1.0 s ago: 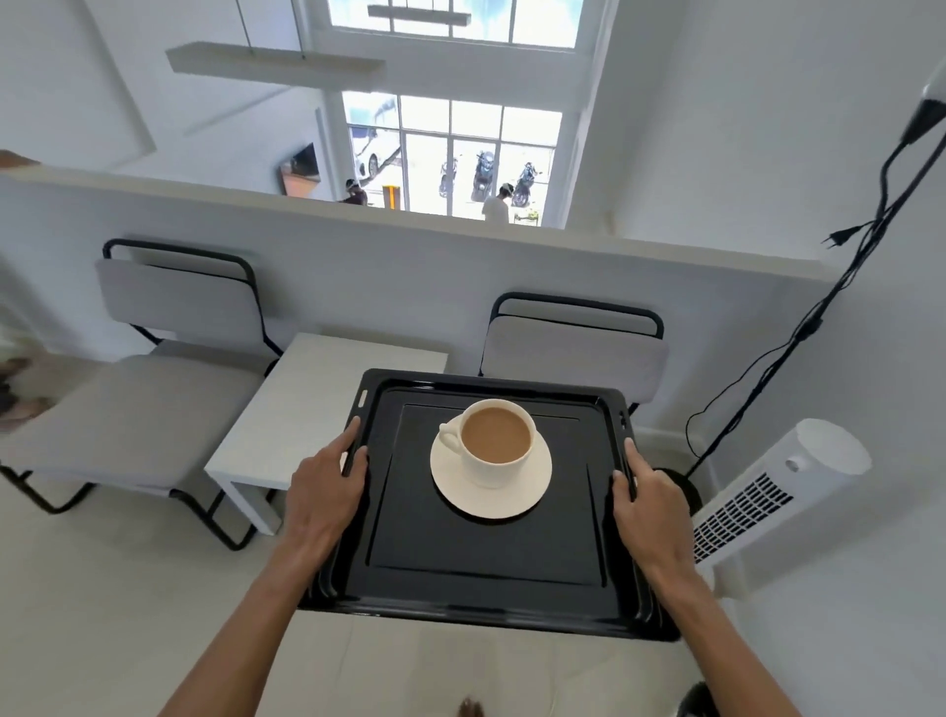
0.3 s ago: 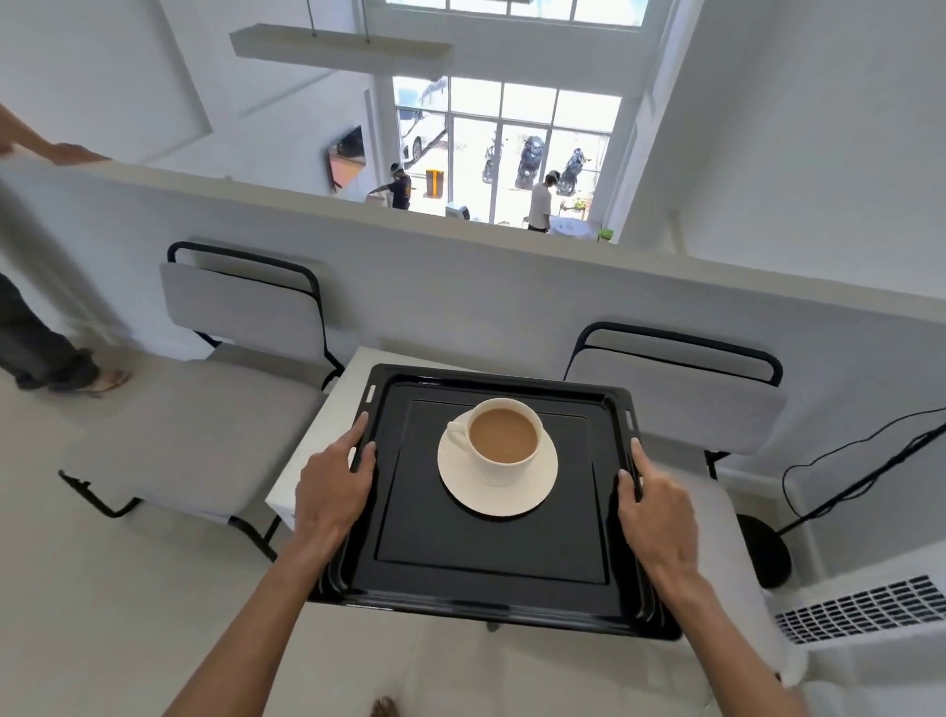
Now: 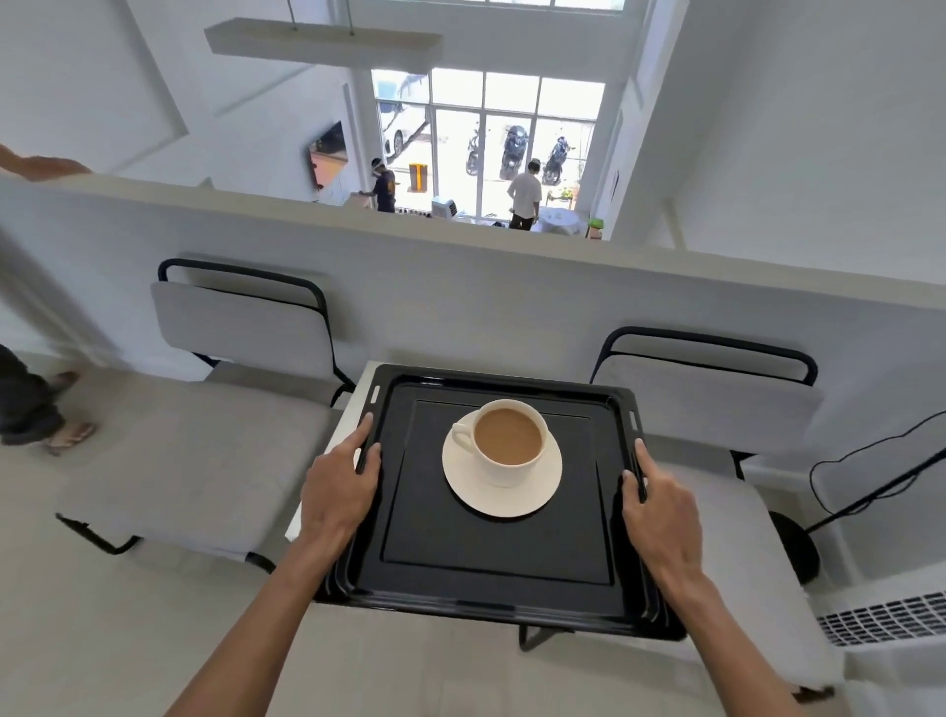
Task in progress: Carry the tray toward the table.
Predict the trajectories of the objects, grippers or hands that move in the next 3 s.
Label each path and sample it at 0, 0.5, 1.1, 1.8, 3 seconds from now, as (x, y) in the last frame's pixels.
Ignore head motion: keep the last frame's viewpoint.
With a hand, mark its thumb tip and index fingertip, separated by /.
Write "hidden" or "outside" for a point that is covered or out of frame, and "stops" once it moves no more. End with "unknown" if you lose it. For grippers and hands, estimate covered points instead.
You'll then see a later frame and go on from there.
black rectangular tray: (501, 498) (458, 437) (443, 404) (441, 423) (442, 432)
white cup of milk tea: (507, 442) (466, 398) (449, 381) (447, 407) (447, 417)
white round saucer: (503, 464) (462, 413) (446, 388) (445, 412) (444, 422)
left hand: (374, 442)/(369, 411) (360, 394)/(355, 371) (369, 376)/(366, 358) (381, 398)/(380, 383) (389, 410)/(387, 398)
right hand: (628, 473)/(642, 441) (562, 421)/(575, 396) (521, 398)/(536, 377) (508, 424)/(519, 408) (502, 432)/(514, 419)

